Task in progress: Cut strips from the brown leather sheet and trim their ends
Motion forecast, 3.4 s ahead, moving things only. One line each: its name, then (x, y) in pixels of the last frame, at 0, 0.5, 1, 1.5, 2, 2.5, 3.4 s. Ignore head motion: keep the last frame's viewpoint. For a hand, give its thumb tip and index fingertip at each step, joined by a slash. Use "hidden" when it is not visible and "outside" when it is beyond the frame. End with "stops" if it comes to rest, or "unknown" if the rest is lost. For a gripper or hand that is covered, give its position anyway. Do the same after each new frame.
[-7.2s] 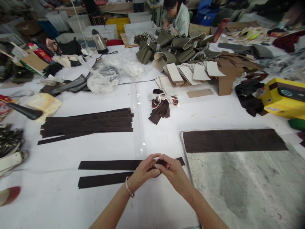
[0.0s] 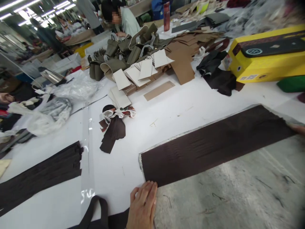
dark brown leather strip: (229, 155) (172, 182) (172, 199) stops
dark brown leather strip: hidden (76, 218) outside outside outside outside outside
left hand: (153, 196)/(157, 183) (149, 199)/(152, 185) (87, 224)/(102, 207) outside/(92, 227) outside outside outside

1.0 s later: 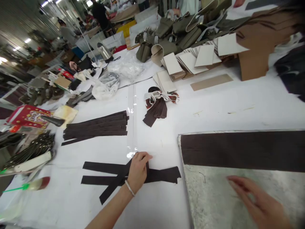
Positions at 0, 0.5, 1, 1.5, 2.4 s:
dark brown leather strip: (129, 170) (120, 169) (113, 172) (108, 181) (115, 187)
left hand: (145, 164)/(155, 159) (142, 169)/(147, 168) (135, 174)/(140, 175) (137, 177)/(146, 182) (156, 199)/(158, 200)

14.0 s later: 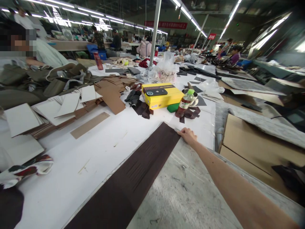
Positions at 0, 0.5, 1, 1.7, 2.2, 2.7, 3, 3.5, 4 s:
dark brown leather strip: (155, 172) (146, 180) (137, 203) stops

